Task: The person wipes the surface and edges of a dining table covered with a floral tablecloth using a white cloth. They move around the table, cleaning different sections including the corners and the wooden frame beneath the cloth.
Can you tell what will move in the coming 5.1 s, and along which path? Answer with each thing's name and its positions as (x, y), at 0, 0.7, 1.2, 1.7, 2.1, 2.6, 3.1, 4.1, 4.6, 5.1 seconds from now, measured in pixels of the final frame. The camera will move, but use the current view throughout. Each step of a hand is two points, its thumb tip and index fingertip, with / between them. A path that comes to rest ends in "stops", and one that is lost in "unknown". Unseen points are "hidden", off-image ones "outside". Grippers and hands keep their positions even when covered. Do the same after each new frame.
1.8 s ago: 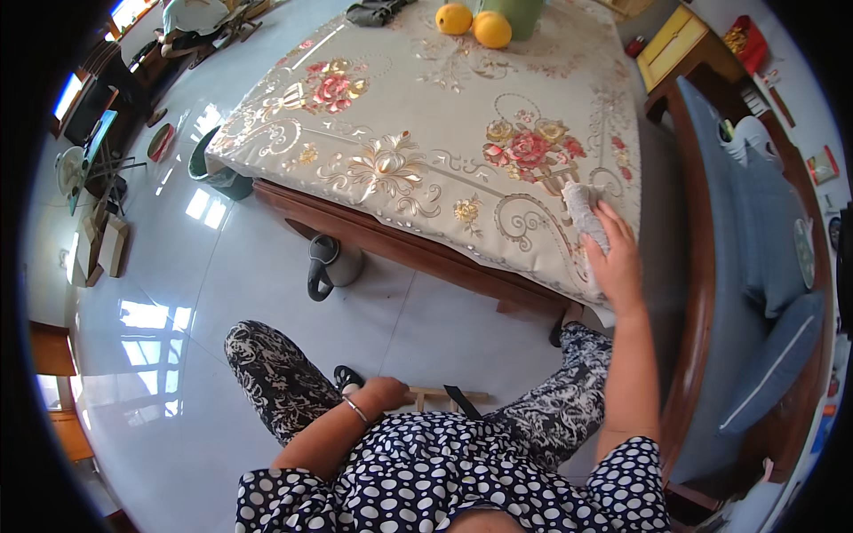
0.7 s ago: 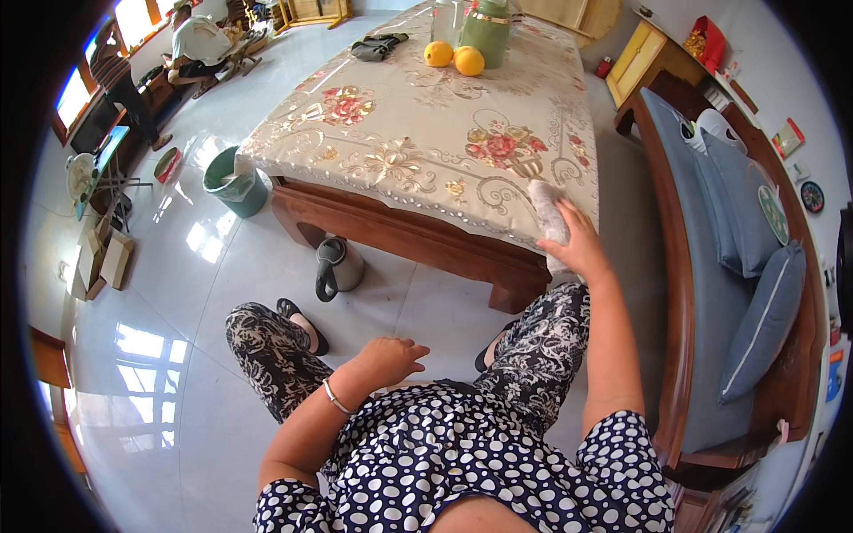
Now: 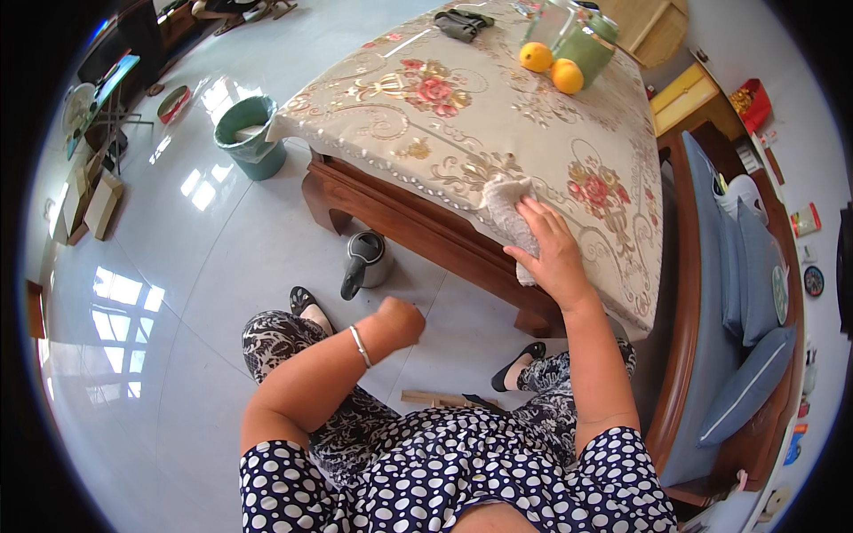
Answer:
white cleaning cloth: (509, 216) (280, 115) (371, 135) (616, 278) (604, 267) (442, 169) (305, 110) (633, 232) (425, 96) (364, 80)
left hand: (417, 344)/(412, 328) (440, 322)/(446, 312) (424, 334)/(425, 316) (418, 337)/(418, 321) (418, 347)/(418, 329) (425, 352)/(426, 334) (431, 333)/(433, 328) (416, 353)/(415, 337) (427, 349)/(427, 338) (424, 343)/(424, 333)
right hand: (512, 248)/(523, 206) (284, 139)/(288, 105) (380, 159)/(382, 129) (615, 294)/(629, 270) (603, 284)/(616, 260) (453, 195)/(455, 162) (313, 131)/(316, 103) (630, 245)/(641, 229) (429, 111)/(433, 88) (369, 90)/(372, 71)

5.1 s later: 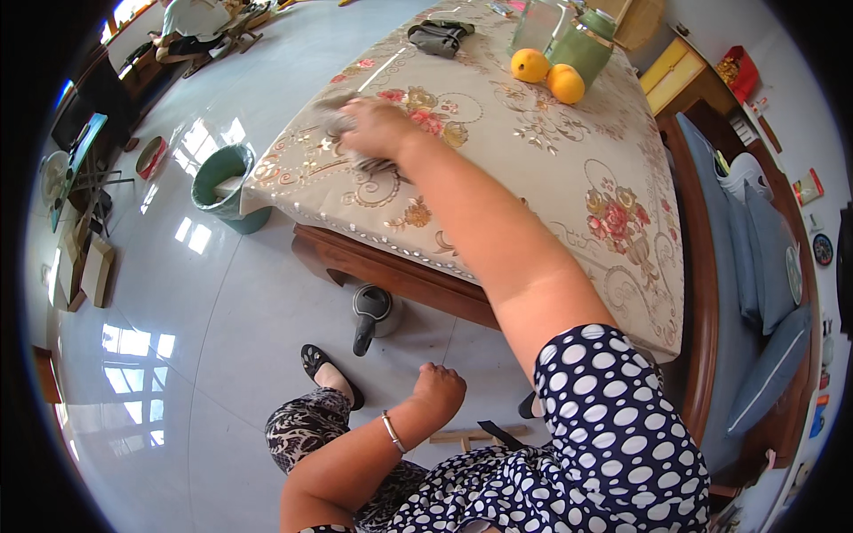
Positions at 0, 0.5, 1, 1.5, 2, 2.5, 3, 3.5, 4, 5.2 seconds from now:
white cleaning cloth: (339, 123) (622, 179) (638, 235) (450, 151) (425, 146) (653, 244) (646, 219) (404, 125) (565, 144) (625, 165)
right hand: (346, 135)/(347, 109) (622, 189)/(628, 174) (638, 254)/(647, 232) (452, 179)/(462, 146) (438, 170)/(438, 141) (652, 258)/(662, 241) (642, 231)/(652, 215) (411, 154)/(414, 123) (569, 159)/(576, 142) (626, 179)/(634, 165)

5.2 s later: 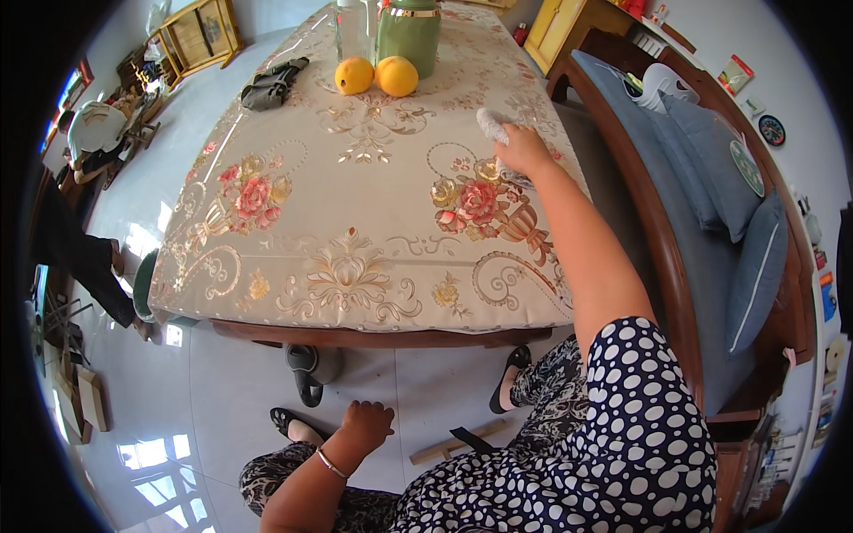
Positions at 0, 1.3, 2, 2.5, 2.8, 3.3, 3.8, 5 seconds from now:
white cleaning cloth: (493, 129) (493, 181) (491, 137) (520, 224) (492, 262) (212, 276) (192, 288) (412, 281)
right hand: (497, 143)/(506, 124) (501, 205)/(505, 176) (494, 157)/(502, 135) (530, 247)/(531, 214) (498, 281)/(496, 245) (227, 284)/(210, 256) (211, 304)/(199, 275) (433, 298)/(419, 263)

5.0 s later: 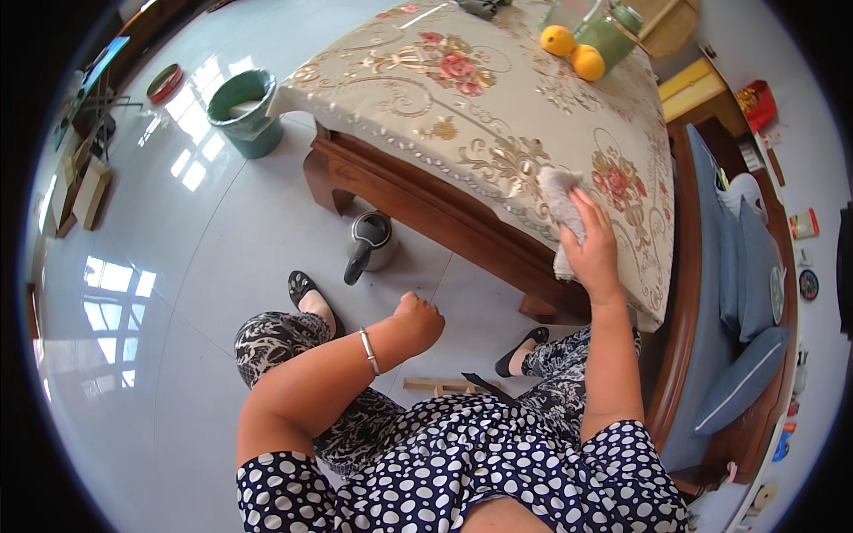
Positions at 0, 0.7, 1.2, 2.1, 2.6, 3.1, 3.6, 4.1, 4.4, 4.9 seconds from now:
white cleaning cloth: (561, 207) (308, 96) (496, 179) (591, 326) (504, 300) (328, 207) (303, 154) (314, 154) (357, 172) (471, 233)
left hand: (426, 341)/(425, 326) (428, 324)/(427, 320) (431, 327)/(429, 313) (488, 333)/(497, 308) (505, 306)/(521, 301) (328, 206)/(302, 192) (313, 164)/(298, 144) (323, 171)/(320, 163) (353, 205)/(362, 178) (462, 259)/(475, 235)
right hand: (569, 228)/(577, 196) (332, 117)/(313, 86) (514, 221)/(508, 176) (606, 338)/(598, 308) (525, 289)/(503, 289) (501, 339)/(496, 320) (516, 352)/(507, 326) (528, 366)/(517, 339) (525, 373)/(518, 346) (506, 375)/(506, 364)

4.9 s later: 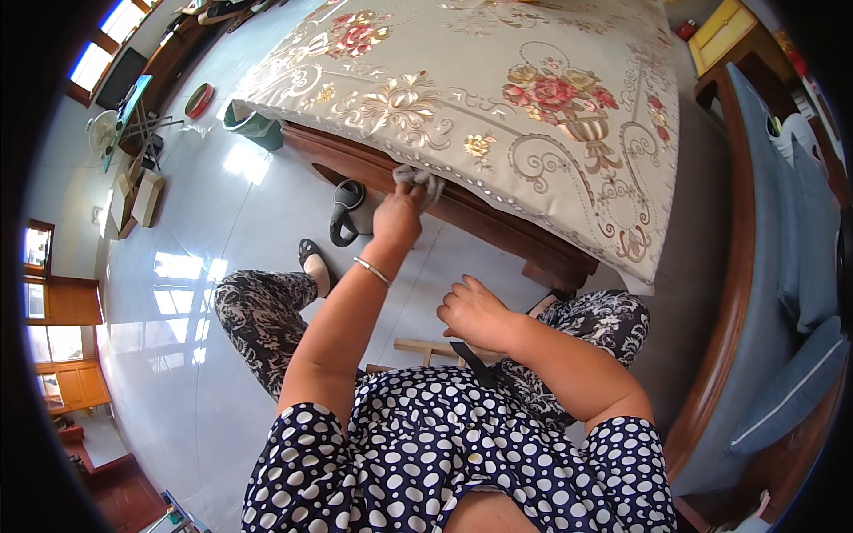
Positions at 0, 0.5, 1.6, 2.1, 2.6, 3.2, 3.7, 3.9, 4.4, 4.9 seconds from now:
white cleaning cloth: (418, 184) (505, 236) (288, 141) (380, 170) (489, 223) (350, 159) (284, 140) (289, 145) (405, 187) (505, 233)
left hand: (411, 211)/(424, 186) (487, 250)/(506, 235) (289, 155)/(294, 144) (375, 194)/(382, 175) (479, 246)/(492, 228) (346, 180)/(350, 158) (286, 149)/(287, 143) (293, 158)/(296, 147) (401, 215)/(410, 182) (492, 252)/(506, 232)
right hand: (450, 334)/(453, 322) (461, 337)/(461, 321) (456, 321)/(447, 311) (458, 319)/(456, 316) (460, 329)/(457, 310) (461, 328)/(460, 312) (460, 330)/(458, 313) (462, 326)/(458, 319) (463, 337)/(462, 333) (469, 352)/(470, 348)

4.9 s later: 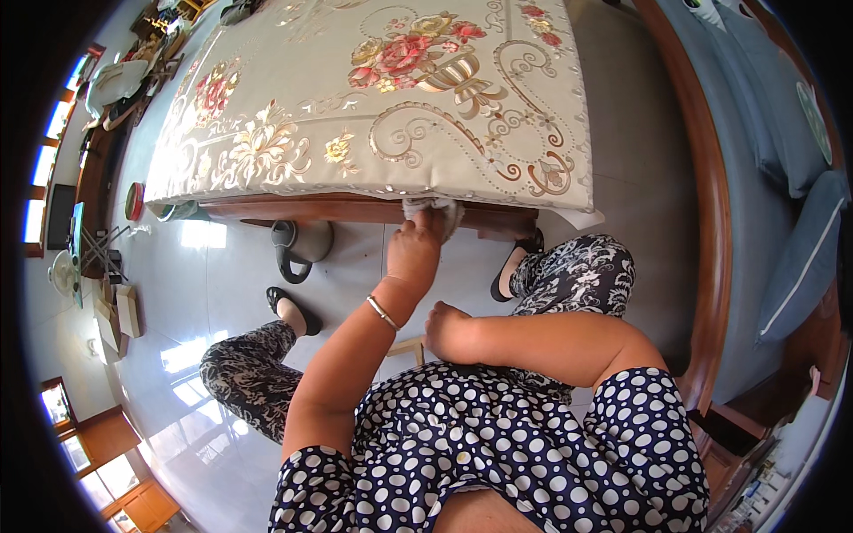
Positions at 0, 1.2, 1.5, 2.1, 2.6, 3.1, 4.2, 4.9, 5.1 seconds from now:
white cleaning cloth: (435, 213) (258, 208) (206, 229) (268, 217) (380, 223) (358, 246) (349, 247) (240, 232) (245, 229)
left hand: (429, 238)/(434, 212) (268, 225)/(258, 202) (217, 222)/(203, 217) (298, 216)/(259, 215) (404, 210)/(395, 195) (352, 239)/(349, 230) (334, 218)/(328, 215) (231, 232)/(224, 224) (245, 227)/(233, 217)
right hand: (446, 345)/(447, 340) (439, 332)/(436, 327) (439, 332)/(432, 325) (442, 329)/(435, 320) (452, 333)/(451, 327) (448, 321)/(444, 317) (448, 326)/(432, 303) stops

